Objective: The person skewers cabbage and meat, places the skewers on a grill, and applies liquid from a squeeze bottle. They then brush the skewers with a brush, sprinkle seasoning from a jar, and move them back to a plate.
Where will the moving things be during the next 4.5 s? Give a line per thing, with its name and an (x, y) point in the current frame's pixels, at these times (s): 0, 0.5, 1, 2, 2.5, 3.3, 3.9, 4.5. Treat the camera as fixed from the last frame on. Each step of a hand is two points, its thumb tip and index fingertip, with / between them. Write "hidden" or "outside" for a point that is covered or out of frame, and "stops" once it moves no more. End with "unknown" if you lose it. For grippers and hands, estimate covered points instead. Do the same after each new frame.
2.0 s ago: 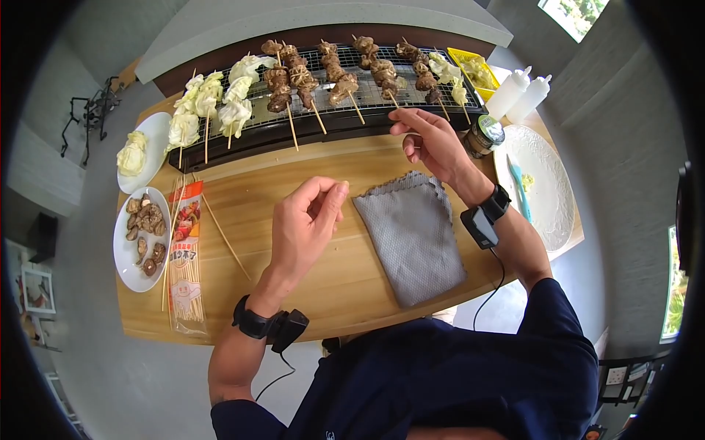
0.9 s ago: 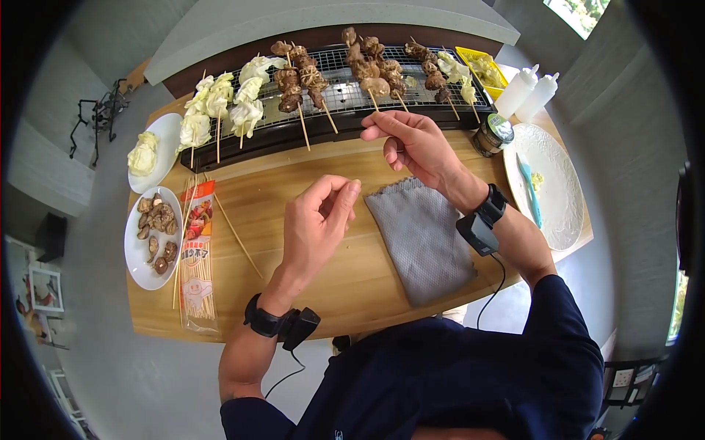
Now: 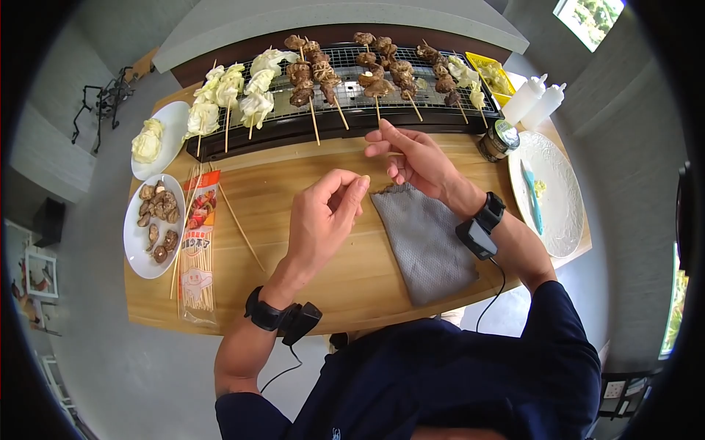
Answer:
brown mushroom skewer: (323, 70) (323, 70) (338, 67) (344, 73) stops
brown mushroom skewer: (300, 75) (300, 75) (300, 75) (300, 75) (300, 75) (312, 53) (311, 71) (311, 68)
left hand: (365, 181)/(364, 190) (362, 177)/(362, 185) (360, 179)/(360, 186) (350, 171)/(351, 175) (326, 147)/(309, 142) (318, 106)/(316, 119) (304, 128)/(309, 138) (311, 129)/(313, 138)
right hand: (386, 123)/(369, 141) (371, 114)/(339, 133) (350, 109)/(335, 114) (352, 118)/(343, 132) (377, 180)/(372, 198) (382, 190)/(378, 203) stops

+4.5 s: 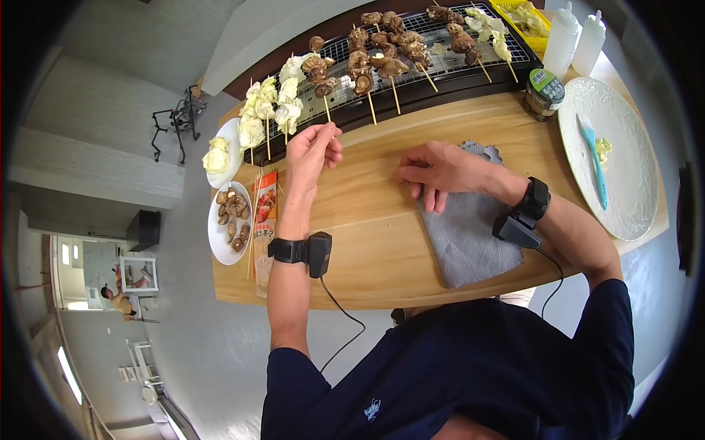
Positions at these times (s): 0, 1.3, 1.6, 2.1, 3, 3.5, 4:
cabbage skewer: (289, 93) (289, 93) (289, 92) (289, 91) (259, 74) (293, 67) (303, 80)
left hand: (331, 125)/(339, 132) (291, 125)/(297, 133) (290, 135)/(283, 149) (287, 133)/(280, 142) (258, 115)/(264, 124) (280, 116)/(294, 115) (299, 122)/(310, 125)

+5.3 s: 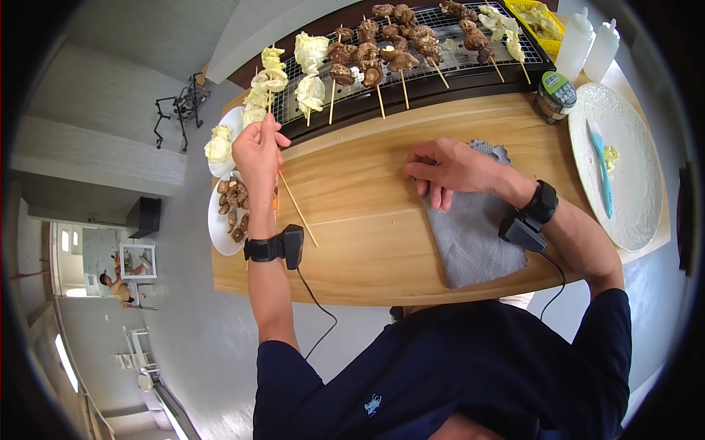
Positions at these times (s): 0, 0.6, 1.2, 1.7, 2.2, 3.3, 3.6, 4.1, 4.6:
cabbage skewer: (272, 70) (287, 81) stops
left hand: (271, 116)/(281, 129) (283, 124)/(296, 136) (247, 137)/(243, 155) (258, 143)/(258, 152) (236, 138)/(239, 145) (259, 136)/(265, 140) (251, 135)/(266, 139) (267, 150)/(277, 162) (417, 186)/(390, 184)

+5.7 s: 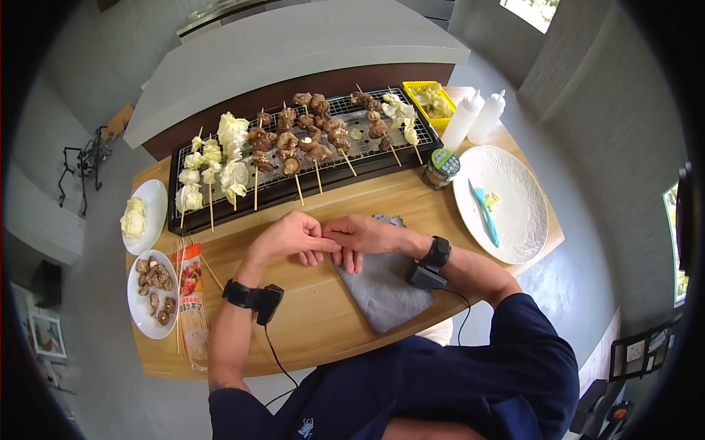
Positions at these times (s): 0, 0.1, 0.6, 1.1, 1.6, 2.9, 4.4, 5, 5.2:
cabbage skewer: (232, 157) (232, 157) (232, 157) (232, 157) (232, 157) (232, 157) (234, 156) (226, 150) (232, 131)
cabbage skewer: (402, 115) (402, 115) (402, 115) (402, 115) (402, 115) (531, 178) (532, 196) stops
left hand: (337, 247)/(315, 249) (338, 245)/(316, 248) (335, 239)/(319, 247) (331, 220)/(318, 247) (330, 218)/(317, 246) (331, 218)/(317, 245) (242, 191)/(236, 202) (218, 182)/(222, 185) (226, 177)/(230, 179)
right hand: (328, 236)/(328, 250) (330, 233)/(330, 250) (331, 232)/(332, 248) (370, 220)/(364, 230) (425, 147)/(407, 157) (550, 219)/(541, 228) (461, 225)/(453, 222) (518, 240)/(514, 232) (513, 242)/(511, 234)

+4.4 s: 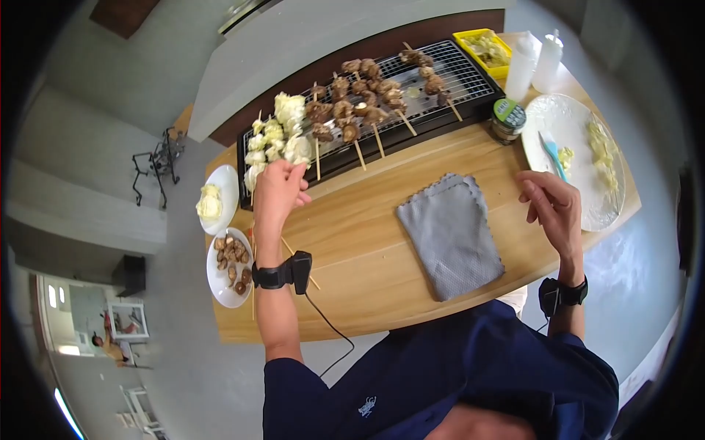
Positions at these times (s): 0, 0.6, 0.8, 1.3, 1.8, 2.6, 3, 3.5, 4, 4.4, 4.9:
cabbage skewer: (293, 132) (283, 128) (282, 111) (532, 104) (597, 147) stops
cabbage skewer: (273, 140) (273, 140) (273, 140) (273, 140) (273, 140) (273, 140) (273, 140) (266, 129) (423, 68) (561, 114) (633, 139)
left hand: (302, 164)/(300, 175) (278, 160)/(283, 161) (279, 154)/(286, 156) (558, 178)/(554, 181) (612, 194)/(606, 199) (594, 200)/(580, 206) (272, 166)/(262, 169) (278, 176)/(286, 181) (460, 191)/(460, 193) (551, 224)/(546, 219) (258, 158)/(265, 153)
right hand: (528, 185)/(519, 181) (591, 204)/(586, 195) (585, 206)/(583, 196) (601, 222)/(599, 212) (620, 255)/(619, 246) (612, 246)/(608, 236) (543, 220)/(537, 211) (503, 241)/(499, 235) (518, 208)/(505, 193) (555, 192)/(541, 198) (631, 193)/(629, 197)

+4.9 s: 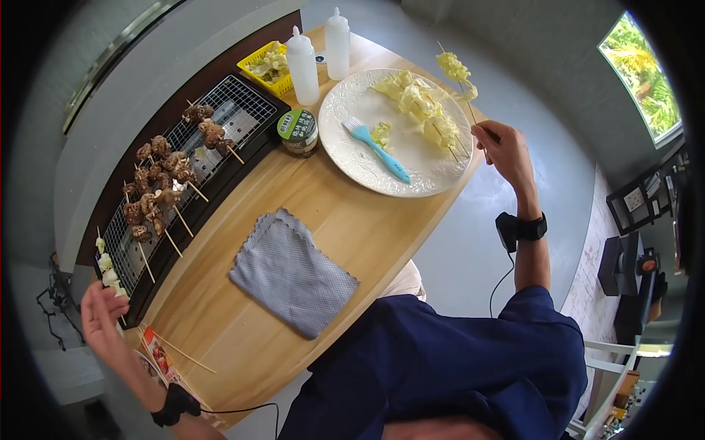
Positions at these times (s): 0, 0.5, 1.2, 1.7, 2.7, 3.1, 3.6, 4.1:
cabbage skewer: (457, 75) (443, 101) (438, 97) (436, 99) (439, 102) (439, 102) (439, 102) hidden
cabbage skewer: (108, 269) (108, 269) (110, 275) (109, 276) (137, 203) (328, 145) (398, 114) (439, 103)
left hand: (98, 292)/(103, 282) (115, 332)/(110, 329) (123, 320)/(130, 326) (120, 316)/(130, 315) (146, 284)/(163, 272) (327, 220)/(345, 218) (406, 196)/(409, 189) (305, 256)/(301, 238)
right hand: (475, 129)/(474, 134) (474, 141)/(480, 145) (471, 134)/(477, 136) (466, 139)/(473, 139) (423, 162)/(417, 163) (349, 206)/(344, 205) (411, 163)/(407, 171) (468, 127)/(473, 133)

